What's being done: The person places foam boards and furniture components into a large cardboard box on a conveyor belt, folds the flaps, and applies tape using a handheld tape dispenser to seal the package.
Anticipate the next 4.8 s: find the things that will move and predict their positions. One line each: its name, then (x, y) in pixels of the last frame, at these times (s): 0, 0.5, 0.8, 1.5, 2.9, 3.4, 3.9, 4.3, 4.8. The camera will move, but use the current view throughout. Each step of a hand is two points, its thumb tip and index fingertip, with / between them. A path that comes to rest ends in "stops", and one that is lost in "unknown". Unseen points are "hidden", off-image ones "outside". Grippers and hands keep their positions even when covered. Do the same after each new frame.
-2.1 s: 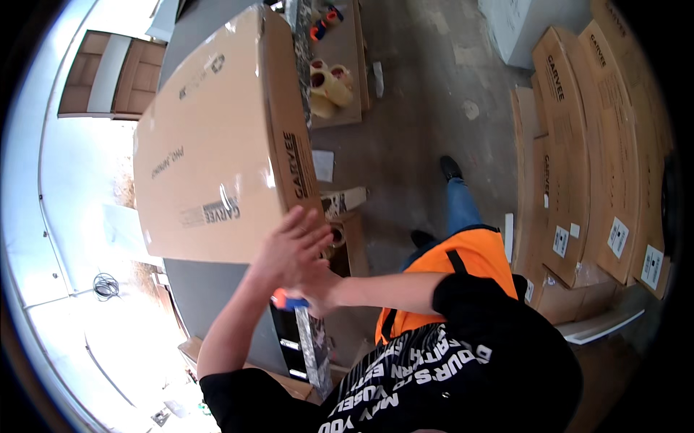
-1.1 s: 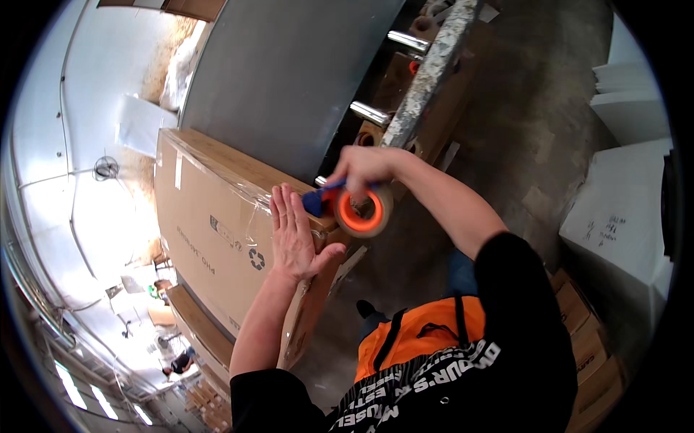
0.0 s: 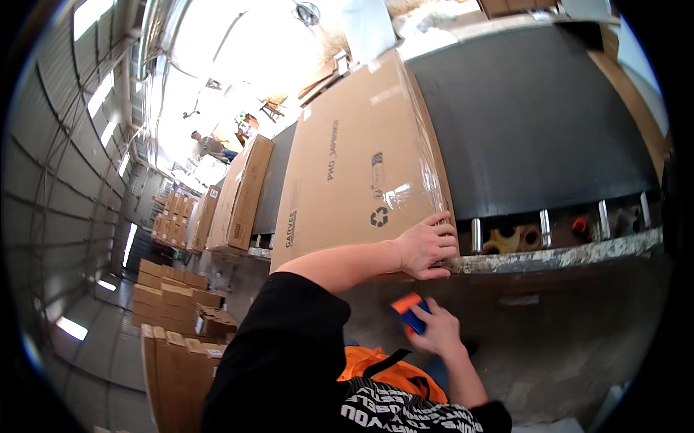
orange and blue tape dispenser: (411, 313) outside outside hidden hidden hidden hidden hidden hidden
taped cardboard box: (363, 168) (361, 174) (386, 110) stops
left hand: (446, 273)/(452, 258) (441, 255)/(438, 238) (596, 218)/(591, 213) unknown
right hand: (414, 331)/(414, 309) outside outside unknown

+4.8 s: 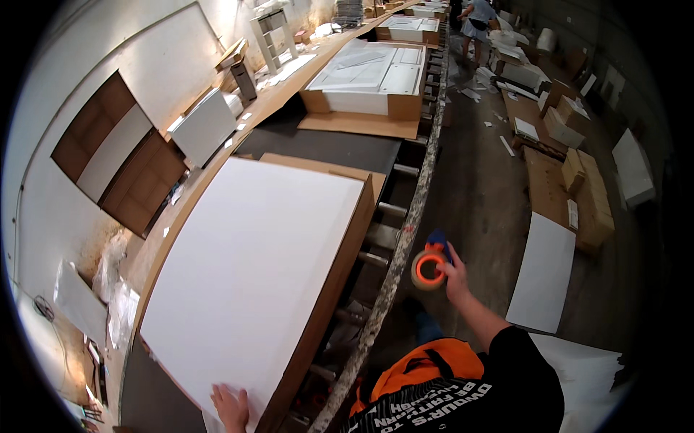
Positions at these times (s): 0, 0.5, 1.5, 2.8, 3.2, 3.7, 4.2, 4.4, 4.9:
orange and blue tape dispenser: (430, 263) (359, 182) (337, 197) stops
white foam board: (249, 276) (252, 263) (231, 320) (222, 317) (236, 319) stops
large cardboard box with folding lid: (260, 284) (260, 284) (260, 284) (260, 284) (260, 284) (275, 301) (267, 287) (249, 289) (217, 317)
left hand: (247, 393)/(220, 385) (280, 403)/(263, 389) (301, 407)/(260, 388) (275, 428)/(233, 410) (137, 374)/(148, 378) (139, 346)/(141, 340) (138, 352)/(137, 345) (137, 366)/(137, 352) unknown
right hand: (439, 265)/(441, 244) (362, 176)/(376, 169) (321, 350)/(269, 338) (299, 389)/(253, 374) (290, 384)/(266, 384) (296, 395)/(274, 394) (285, 397)/(259, 397) (282, 399)/(254, 398) (264, 408)/(233, 402)

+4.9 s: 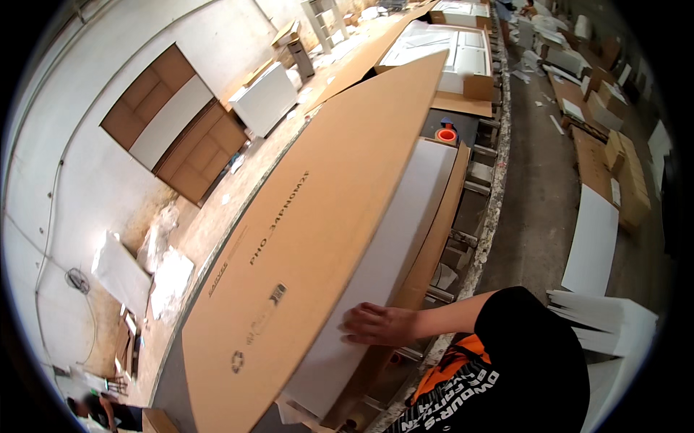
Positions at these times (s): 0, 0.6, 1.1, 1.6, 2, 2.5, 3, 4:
orange and blue tape dispenser: (447, 134) (447, 134) (447, 134) (447, 134) (447, 134) (447, 134) (447, 134) (463, 204)
large cardboard box with folding lid: (314, 254) (336, 241) (344, 248) (344, 241) (356, 245) (357, 252) (335, 259) (323, 295)
left hand: outside (407, 315)/(372, 269) (407, 307)/(380, 262) (409, 289)/(389, 252) (246, 191)/(243, 201) (252, 194)/(245, 199) (425, 284)/(406, 246) (429, 277)/(412, 237)
right hand: (377, 344)/(346, 337) (416, 288)/(405, 275) (435, 245)/(428, 238) (431, 201)/(424, 196) (438, 214)/(428, 209) (440, 216)/(431, 212) (464, 165)/(469, 163) (479, 217)/(465, 208)

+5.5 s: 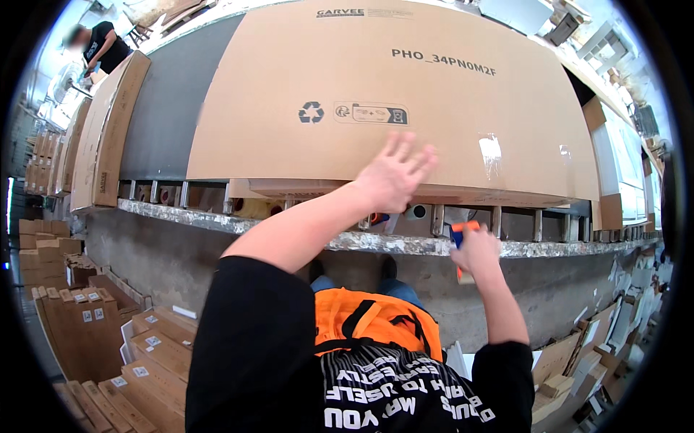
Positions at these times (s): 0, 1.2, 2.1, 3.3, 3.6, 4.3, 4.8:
orange and blue tape dispenser: (464, 245) (311, 233) (382, 208) (565, 201) (574, 210) (572, 170) (319, 90)
large cardboard box with folding lid: (396, 103) (396, 103) (396, 103) (396, 103) (396, 103) (396, 103) (353, 102)
left hand: (404, 195)/(432, 158) (290, 181)/(286, 154) (221, 176)/(223, 175) (274, 168)/(264, 148) (524, 205)/(522, 159) (481, 190)/(499, 151) (309, 193)/(285, 137)
right hand: (461, 250)/(468, 236) (340, 259)/(327, 227) (438, 230)/(404, 210) (562, 227)/(551, 209) (561, 226)/(560, 216) (560, 155)/(552, 136) (535, 134)/(545, 132)

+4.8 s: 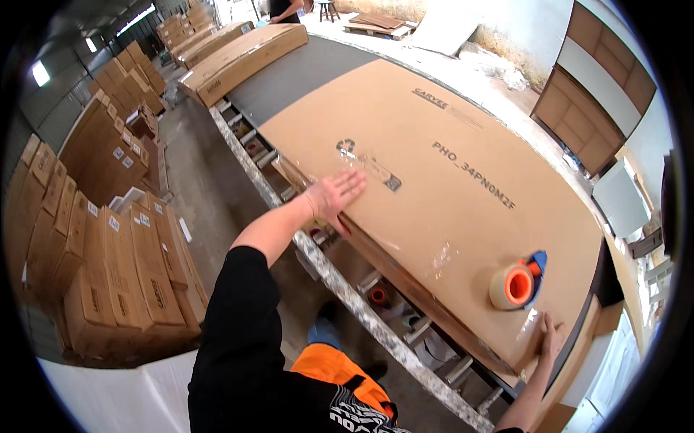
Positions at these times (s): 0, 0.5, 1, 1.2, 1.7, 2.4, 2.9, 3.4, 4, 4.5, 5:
orange and blue tape dispenser: (518, 284) (518, 284) (518, 284) (518, 284) (518, 284) (518, 284) (518, 284) (518, 284) (518, 284) (400, 176) (435, 298)
large cardboard box with folding lid: (434, 200) (448, 193) (432, 182) (439, 208) (421, 213) (394, 227) (412, 207) (399, 235) (389, 226) (380, 209) (378, 205)
left hand: (346, 233)/(362, 182) (342, 173)/(371, 135) (356, 260)/(349, 237) (374, 241)/(363, 232) (360, 234)/(357, 202) (292, 182)/(294, 160) (283, 183)/(283, 151) (302, 285)/(334, 263) (318, 323)/(359, 316) (343, 338)/(371, 326) (333, 327)/(368, 321)
right hand: (549, 315)/(560, 320) (499, 335)/(504, 338) (383, 287)/(395, 281) (390, 228)/(403, 221) (534, 227)/(544, 238) (401, 323)/(441, 344) (371, 348)/(398, 342) (391, 396)/(402, 406) (384, 378)/(392, 379) (360, 174)/(364, 183) (415, 310)/(434, 316)

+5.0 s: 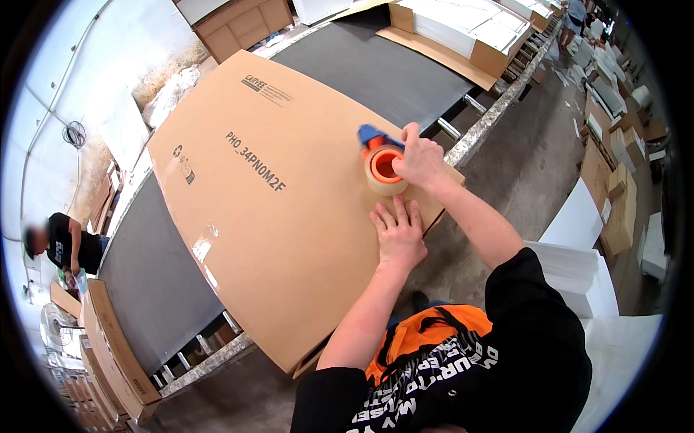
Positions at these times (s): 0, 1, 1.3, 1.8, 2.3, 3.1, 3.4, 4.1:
orange and blue tape dispenser: (384, 162) (451, 226) (435, 285) (265, 322) (350, 355) (435, 296) (420, 303) (276, 398)
large cardboard box with folding lid: (293, 200) (318, 197) (303, 213) (275, 231) (283, 233) (286, 213) (336, 201) (253, 292)
left hand: (417, 240)/(411, 202) (397, 249)/(393, 206) (392, 255)/(381, 214) (305, 342)/(275, 321) (298, 346)/(270, 326) (273, 371)/(250, 349) (422, 282)/(427, 268) (323, 327)/(322, 316)
right hand: (402, 156)/(408, 138) (450, 244)/(447, 234) (433, 292)/(425, 275) (293, 329)/(288, 312) (351, 355)/(347, 345) (424, 310)/(412, 280) (394, 306)/(391, 282) (287, 391)/(299, 365)

